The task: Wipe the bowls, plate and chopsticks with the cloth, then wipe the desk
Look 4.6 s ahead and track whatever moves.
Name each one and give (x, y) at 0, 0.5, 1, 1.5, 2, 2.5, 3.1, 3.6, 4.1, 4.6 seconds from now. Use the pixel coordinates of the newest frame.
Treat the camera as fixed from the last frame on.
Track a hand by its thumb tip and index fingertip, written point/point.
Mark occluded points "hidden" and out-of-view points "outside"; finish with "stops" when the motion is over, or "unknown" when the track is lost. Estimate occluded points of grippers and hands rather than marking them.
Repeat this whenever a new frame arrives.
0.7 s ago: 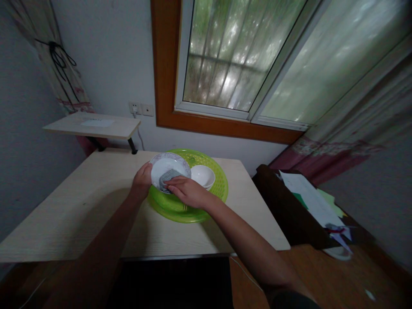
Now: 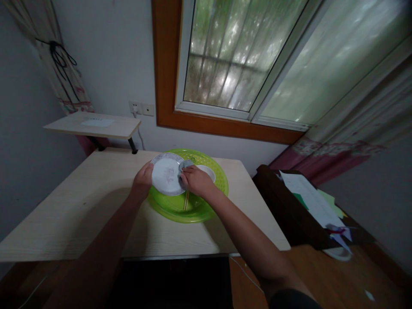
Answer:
gray cloth: (184, 170) (162, 178) (180, 172) (164, 188) (177, 165) (163, 188) (180, 169) (159, 179) (179, 168) (161, 173)
right hand: (181, 176)/(181, 176) (163, 189)/(154, 188) (183, 175)/(179, 170) (168, 189)/(156, 189) (181, 173)/(175, 167) (166, 192)/(161, 193) (185, 172)/(182, 172) (159, 181)/(155, 179) (185, 172)/(182, 173) (161, 174)/(156, 172)

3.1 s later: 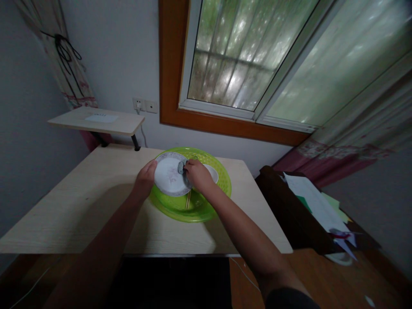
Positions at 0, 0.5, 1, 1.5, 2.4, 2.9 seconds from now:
gray cloth: (182, 167) (161, 178) (182, 166) (164, 171) (165, 175) (182, 167)
right hand: (188, 171)/(184, 171) (162, 179)/(157, 177) (188, 171)/(184, 171) (163, 172)/(158, 170) (165, 174)/(160, 173) (189, 171)/(184, 169)

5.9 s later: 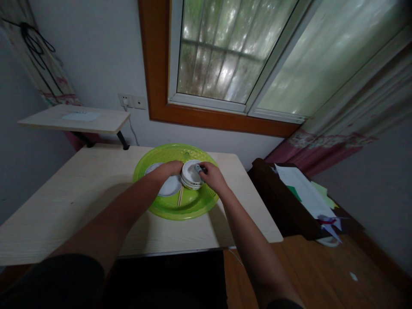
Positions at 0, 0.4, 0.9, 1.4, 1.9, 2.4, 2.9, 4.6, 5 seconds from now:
gray cloth: (200, 168) (199, 168) (198, 169) (194, 166) (190, 166) (200, 162) (198, 161) (167, 172) (176, 170)
pair of wooden chopsticks: hidden hidden (181, 143) (177, 164) (177, 164) (176, 160) (176, 161) (176, 161) (177, 165)
right hand: (201, 172)/(197, 166) (201, 172)/(197, 166) (200, 172)/(196, 166) (192, 171)/(188, 160) (190, 166)/(188, 165) (200, 163)/(197, 162) (196, 158)/(193, 153) (178, 164)/(175, 158) (185, 157)/(182, 155)

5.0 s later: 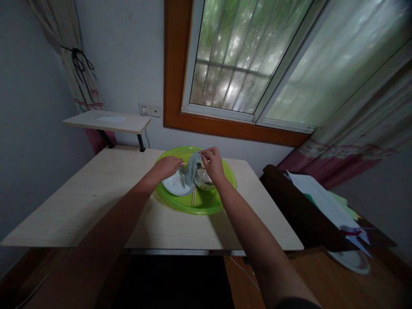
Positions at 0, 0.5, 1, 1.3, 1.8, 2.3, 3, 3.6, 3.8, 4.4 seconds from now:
gray cloth: (192, 167) (194, 168) (191, 172) (186, 172) (181, 173) (191, 169) (189, 173) (192, 170) stops
left hand: (182, 165)/(180, 167) (182, 166)/(180, 167) (181, 164)/(179, 166) (180, 163)/(179, 166) (183, 164)/(179, 169) (177, 157)/(176, 162) stops
right hand: (201, 155)/(198, 154) (206, 156)/(203, 152) (206, 156)/(203, 154) (193, 165)/(192, 161) (188, 166)/(187, 163) (201, 161)/(199, 160) (193, 162)/(191, 160) (201, 160)/(200, 158) stops

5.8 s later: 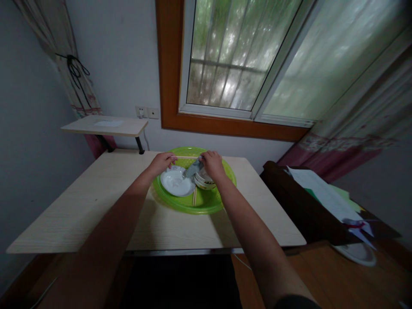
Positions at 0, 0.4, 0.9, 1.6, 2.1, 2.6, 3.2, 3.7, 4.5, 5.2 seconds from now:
gray cloth: (194, 167) (192, 170) (194, 168) (201, 165) (213, 154) (191, 166) (184, 168) (198, 162) (201, 159) (197, 162)
right hand: (200, 159)/(200, 157) (196, 161)/(196, 158) (200, 159)/(200, 157) (210, 158)/(210, 157) (218, 149)/(218, 148) (194, 161)/(194, 162) (187, 166)/(185, 163) (202, 161)/(199, 158) (205, 158)/(204, 155) (204, 160)/(199, 156)

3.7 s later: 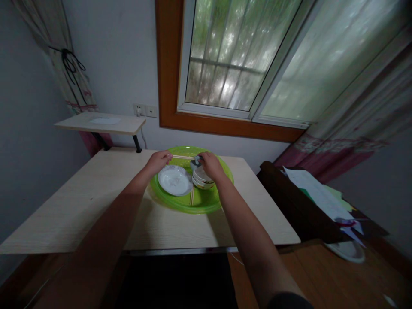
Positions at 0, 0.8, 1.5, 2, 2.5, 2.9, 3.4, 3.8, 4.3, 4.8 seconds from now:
gray cloth: (196, 161) (199, 158) (195, 161) (189, 166) (200, 158) (184, 168) (203, 157) (181, 169) (183, 160) (180, 168)
left hand: (172, 157)/(171, 162) (172, 155)/(171, 161) (174, 157)/(172, 162) (176, 161)/(175, 165) (173, 157)/(172, 161) (178, 162)/(175, 167) (174, 158)/(172, 163) (178, 162)/(175, 167) (174, 156)/(173, 161) (179, 161)/(184, 156)
right hand: (199, 161)/(197, 157) (203, 158)/(202, 154) (202, 160)/(197, 155) (195, 162)/(191, 159) (202, 159)/(202, 154) (191, 165)/(189, 161) (204, 159)/(204, 154) (188, 166)/(186, 160) (197, 159)/(198, 159) (192, 163)/(191, 162)

